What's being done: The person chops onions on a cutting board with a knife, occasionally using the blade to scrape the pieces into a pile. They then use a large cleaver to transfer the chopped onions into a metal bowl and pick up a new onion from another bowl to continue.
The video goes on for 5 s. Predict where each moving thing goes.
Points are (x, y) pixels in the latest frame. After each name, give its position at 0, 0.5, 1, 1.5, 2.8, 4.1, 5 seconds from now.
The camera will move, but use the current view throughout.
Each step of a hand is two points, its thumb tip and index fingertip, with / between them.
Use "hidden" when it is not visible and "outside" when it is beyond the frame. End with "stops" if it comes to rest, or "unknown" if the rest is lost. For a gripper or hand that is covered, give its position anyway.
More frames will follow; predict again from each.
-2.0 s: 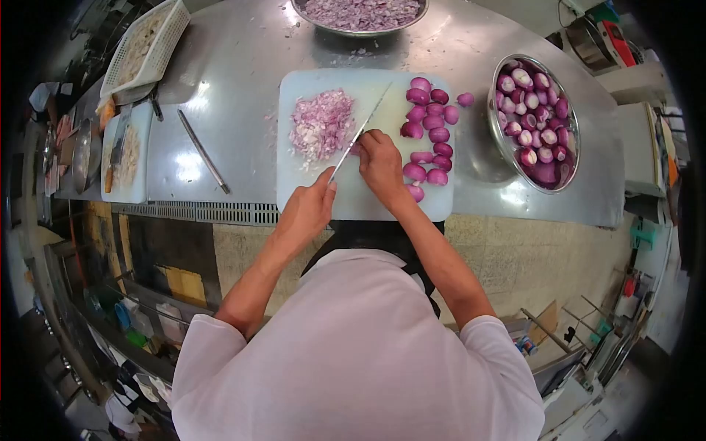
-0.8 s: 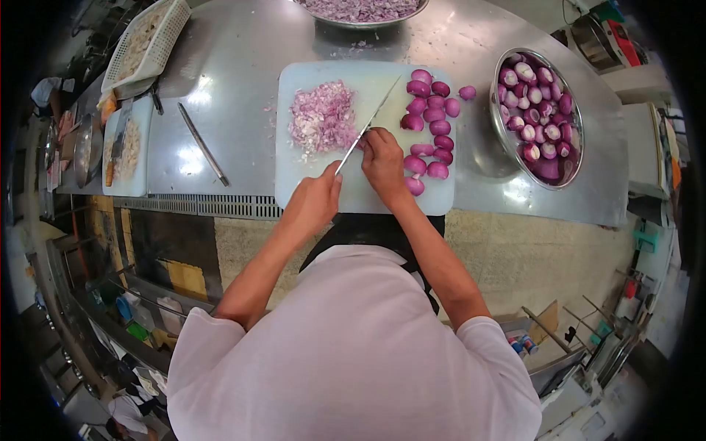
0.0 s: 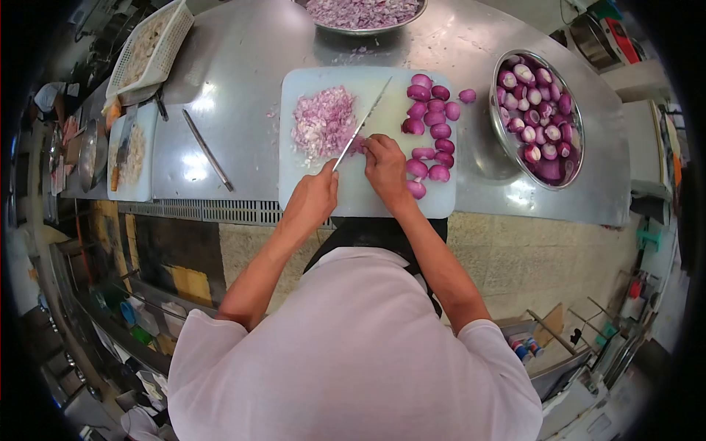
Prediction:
large kitchen knife: (361, 126) (362, 127) (367, 124) (359, 123) (371, 114) (362, 137) (371, 130)
dark purple onion half: (413, 127) (413, 127) (413, 127) (413, 127) (413, 127) (359, 142) (359, 142)
left hand: (336, 172)/(335, 162) (337, 171)/(334, 162) (346, 164)/(342, 169) (336, 166)/(332, 162) (355, 154)/(350, 156) (328, 184)/(327, 177) (344, 173)/(340, 172)

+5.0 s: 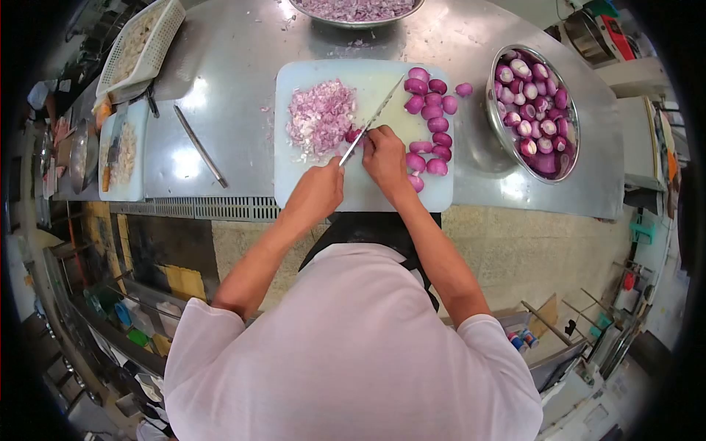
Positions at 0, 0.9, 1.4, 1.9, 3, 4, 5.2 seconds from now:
large kitchen knife: (370, 123) (369, 113) (372, 108) (362, 105) (357, 109) (371, 100) (351, 124)
peeled red onion half: (415, 183) (415, 183) (415, 183) (415, 183) (415, 183) hidden (350, 145)
left hand: (342, 168)/(338, 167) (345, 156)/(340, 157) (349, 150)/(344, 151) (339, 148)/(335, 150) (336, 154)/(332, 155) (355, 135)/(350, 144) (326, 173)/(322, 172)
right hand: (371, 138)/(368, 137) (371, 140)/(368, 134) (370, 139)/(367, 136) (365, 136)/(364, 133) (362, 138)/(360, 135) (399, 149)/(394, 141) (360, 145)/(353, 137)

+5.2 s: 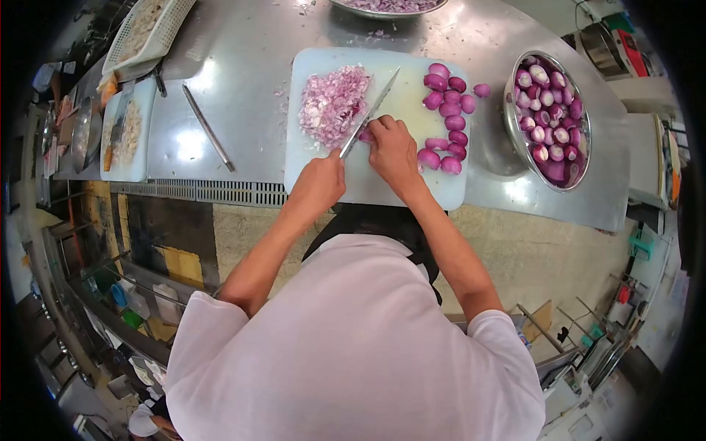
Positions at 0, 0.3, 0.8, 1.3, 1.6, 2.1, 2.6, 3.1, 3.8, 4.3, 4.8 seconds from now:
large kitchen knife: (370, 115) (373, 114) (376, 111) (379, 110) (380, 112) (373, 106) (382, 112) (385, 111) (371, 105) (383, 102) (388, 100)
left hand: (341, 163)/(336, 161) (344, 163)/(338, 163) (346, 160)/(341, 161) (351, 155)/(344, 160) (352, 157)/(345, 159) (343, 152)/(338, 151) (349, 156)/(344, 155) (356, 154)/(352, 156) (344, 151)/(339, 150) (359, 145)/(355, 146) (366, 143)/(360, 145)

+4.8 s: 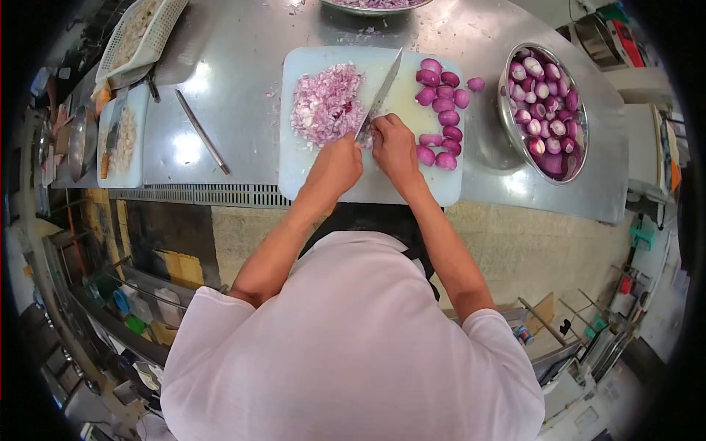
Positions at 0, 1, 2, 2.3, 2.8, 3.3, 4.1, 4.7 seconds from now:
large kitchen knife: (379, 98) (374, 99) (371, 98) (382, 105) (387, 103) (394, 110) (339, 108) (361, 114)
peeled red onion half: (425, 155) (425, 155) (425, 155) (425, 155) (425, 155) (425, 155) (368, 132) (363, 130)
left hand: (358, 142)/(353, 144) (354, 147)/(348, 149) (346, 147)/(342, 147) (359, 148)/(354, 149) (368, 143)/(362, 145) (378, 160)/(372, 165) (316, 159)/(311, 151) (334, 163)/(328, 161)
right hand: (380, 130)/(376, 125) (381, 136)/(378, 131) (383, 129)/(379, 122) (387, 133)/(383, 128) (396, 132)/(392, 128) (434, 162)/(433, 151) (376, 135)/(372, 126) (373, 130)/(367, 121)

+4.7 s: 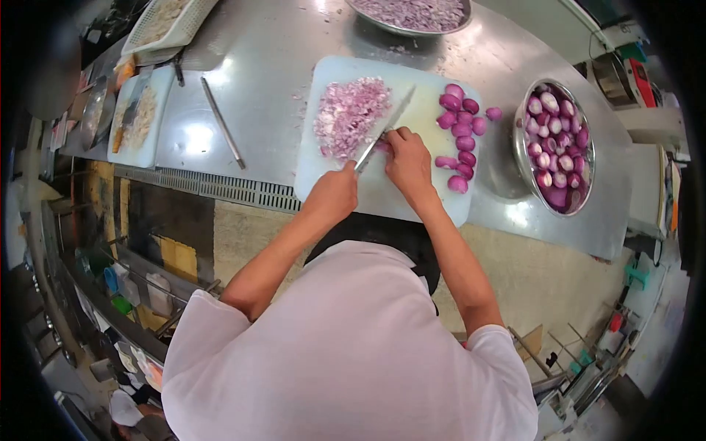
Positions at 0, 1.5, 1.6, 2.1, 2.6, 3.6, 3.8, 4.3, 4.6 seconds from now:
large kitchen knife: (385, 129) (397, 141) (398, 144) (399, 145) (398, 142) (406, 131) (404, 129) (402, 129) (409, 127)
peeled red onion half: (384, 144) (392, 149) (392, 150) (394, 151) stops
left hand: (353, 173)/(347, 170) (353, 180)/(352, 178) (352, 186)/(352, 183) (353, 186)/(351, 184) (353, 185)/(350, 179) (371, 174)/(364, 173) (371, 165)/(364, 164) (372, 168)/(366, 168) (378, 169)/(374, 166)
right hand: (393, 146)/(390, 137) (399, 154)/(397, 148) (400, 154)/(398, 148) (400, 157)/(400, 151) (401, 155)/(401, 150) (401, 151)/(400, 147) (402, 154)/(398, 149) stops

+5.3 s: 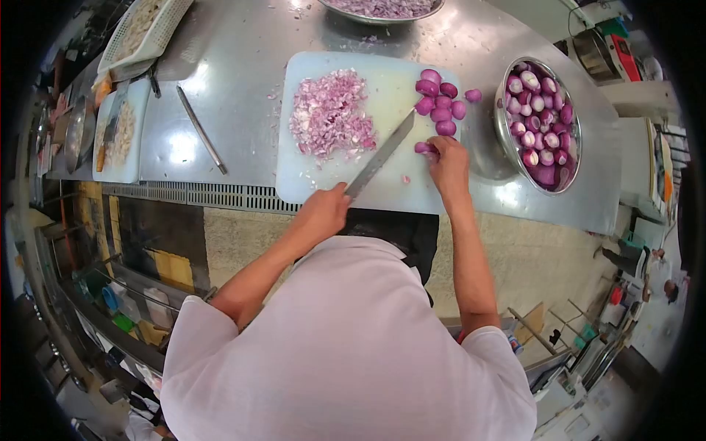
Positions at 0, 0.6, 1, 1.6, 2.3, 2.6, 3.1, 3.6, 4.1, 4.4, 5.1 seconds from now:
large kitchen knife: (381, 157) (368, 125) (361, 138) (364, 140) (375, 143) (374, 145) (362, 140) (365, 142) (365, 143) (370, 146) (372, 149)
narrow red onion piece: (425, 148) (371, 134) (372, 134) (376, 133) (383, 141) (385, 140) (380, 136) (383, 136) (381, 139) (384, 138) (391, 146)
left hand: (345, 192)/(342, 187) (336, 170)/(331, 166) (322, 189)/(321, 182) (321, 183)/(323, 175) (321, 189)/(324, 182) (323, 187)/(323, 179) (319, 186)/(319, 178) (325, 182)/(323, 177) (323, 189)/(324, 178) stops
right hand: (431, 149)/(429, 141) (381, 131)/(377, 124) (381, 138)/(378, 129) (384, 135)/(382, 127) (388, 142)/(388, 137) (387, 139)/(387, 134) (383, 138)/(382, 131) (389, 136)/(386, 130) (387, 142)/(386, 137) (386, 141)/(385, 135) (393, 144)/(392, 142)

